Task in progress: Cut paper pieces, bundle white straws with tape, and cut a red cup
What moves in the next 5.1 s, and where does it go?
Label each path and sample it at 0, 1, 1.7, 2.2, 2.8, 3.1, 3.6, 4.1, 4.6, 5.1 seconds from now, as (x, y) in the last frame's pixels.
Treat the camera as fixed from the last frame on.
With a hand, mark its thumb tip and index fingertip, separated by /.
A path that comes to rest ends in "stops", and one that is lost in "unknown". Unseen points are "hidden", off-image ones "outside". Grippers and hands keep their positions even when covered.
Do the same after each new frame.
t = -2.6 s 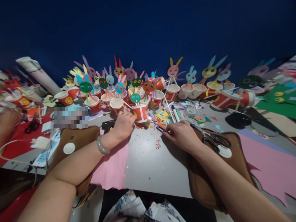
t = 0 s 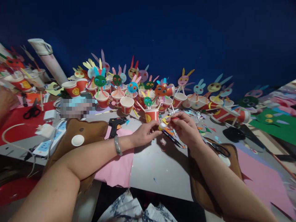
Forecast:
yellow glue stick: (160, 128) (154, 125) (159, 132) (154, 123) (161, 142) (161, 142) (164, 140) (157, 135) (158, 139) (157, 139)
large black-handled scissors: (212, 144) (212, 144) (202, 144) (183, 131) (179, 136) (181, 136) (195, 133) (179, 142) (176, 143) (179, 143)
left hand: (162, 132)/(162, 130) (157, 128)/(158, 126) (163, 137)/(159, 132) (157, 128)/(157, 126) (166, 148)/(161, 142) (163, 147)/(160, 143) (165, 146)/(167, 141) (161, 143)/(161, 137) (160, 147)/(161, 142) (158, 148)/(162, 144)
right hand: (171, 118)/(172, 118) (184, 134)/(186, 133) (208, 148)/(216, 154) (180, 135)/(190, 135) (167, 141)/(173, 145) (167, 142)/(172, 146) (178, 138)/(182, 143) (168, 149)/(176, 144) (168, 148)/(174, 145) (173, 147)/(177, 146)

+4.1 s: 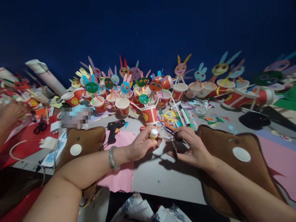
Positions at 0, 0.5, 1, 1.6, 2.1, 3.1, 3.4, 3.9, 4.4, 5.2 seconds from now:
yellow glue stick: (154, 135) (155, 139) (155, 139) (156, 141) (156, 140) (155, 135) (155, 136) (156, 137) (156, 137) (156, 134)
left hand: (157, 143)/(157, 137) (157, 148)/(158, 143) (156, 149)/(159, 144) (156, 149)/(159, 145) (155, 148)/(156, 146) (157, 140)/(157, 140) (157, 141)/(157, 141) (157, 142)/(155, 143) (158, 142)/(156, 143) (159, 139)/(163, 135)
right hand: (169, 148)/(177, 143) (169, 147)/(175, 143) (173, 146)/(178, 144) (176, 148)/(182, 145) (177, 143)/(185, 146) (177, 147)/(184, 146) (177, 147)/(184, 146) (178, 149)/(186, 148) (176, 144)/(186, 146) (179, 146)/(187, 145)

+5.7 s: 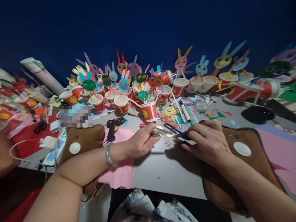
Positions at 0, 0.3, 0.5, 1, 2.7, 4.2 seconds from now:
yellow glue stick: (155, 131) (157, 131) (156, 131) (134, 113) (142, 119) (158, 132)
red glue stick cap: (142, 126) (142, 126) (142, 126) (142, 126) hidden (157, 130)
large black-handled scissors: (178, 137) (185, 136) (178, 137) (171, 137) (165, 140) (165, 140)
left hand: (159, 136)/(162, 134) (161, 137)/(162, 133) (160, 135)/(163, 130) (138, 113)/(141, 113) (149, 123)/(147, 118) (161, 137)/(164, 129)
right hand: (179, 138)/(190, 141) (184, 136)/(192, 140) (179, 142)/(189, 143) (176, 139)/(181, 139) unknown

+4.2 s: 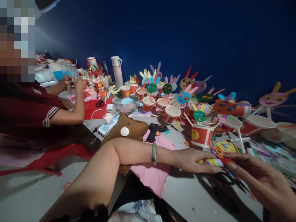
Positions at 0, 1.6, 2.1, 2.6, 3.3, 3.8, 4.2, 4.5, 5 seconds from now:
yellow glue stick: (214, 163) (204, 165) (204, 169) (202, 164) (200, 156) (202, 159) (205, 161) (199, 154) (194, 162)
red glue stick cap: (227, 162) (217, 151) hidden hidden (211, 150) (216, 155) (223, 158) (213, 145) (210, 155)
left hand: (221, 172)/(224, 164) (218, 155)/(222, 161) (217, 158)/(228, 164) unknown

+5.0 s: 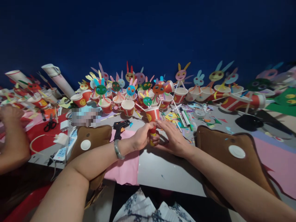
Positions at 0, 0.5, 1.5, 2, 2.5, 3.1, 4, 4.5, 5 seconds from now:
yellow glue stick: (153, 139) (159, 131) hidden hidden (162, 116) stops
red glue stick cap: (153, 130) (162, 122) hidden hidden hidden hidden hidden hidden hidden
dark blue pens: hidden hidden (175, 133) (175, 133) (175, 133) (172, 125) (177, 125) stops
left hand: (156, 126)/(160, 127) (156, 122)/(159, 124) (159, 147)/(159, 146) (160, 148)/(160, 146) (163, 149)/(159, 151) stops
right hand: (154, 143)/(157, 121) (159, 136)/(163, 118) (179, 136)/(179, 135) (179, 141)/(179, 141) (193, 155)/(193, 155) (180, 138)/(166, 132) (171, 136)/(164, 133) (170, 135)/(165, 132) (165, 127)/(164, 130)

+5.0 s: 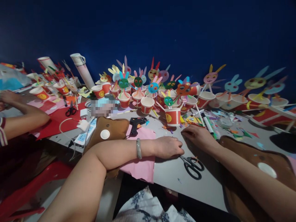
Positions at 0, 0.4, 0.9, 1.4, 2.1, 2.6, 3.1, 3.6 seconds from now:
dark blue pens: (198, 131) (198, 131) (198, 131) (198, 131) (198, 131) (196, 130) (205, 126) (192, 132)
left hand: (179, 155)/(175, 154) (180, 155)/(176, 154) (179, 154)/(175, 154) (181, 153)/(175, 155) (179, 150)/(174, 151) (179, 151)/(175, 151) (189, 142)/(188, 140) (197, 140)/(185, 140)
right hand: (184, 131)/(183, 134) (183, 130)/(183, 134) (185, 133)/(184, 136) (228, 114)/(221, 113) (211, 121)/(206, 120) (199, 135)/(201, 136) (206, 126)/(209, 130) (197, 136)/(194, 137)

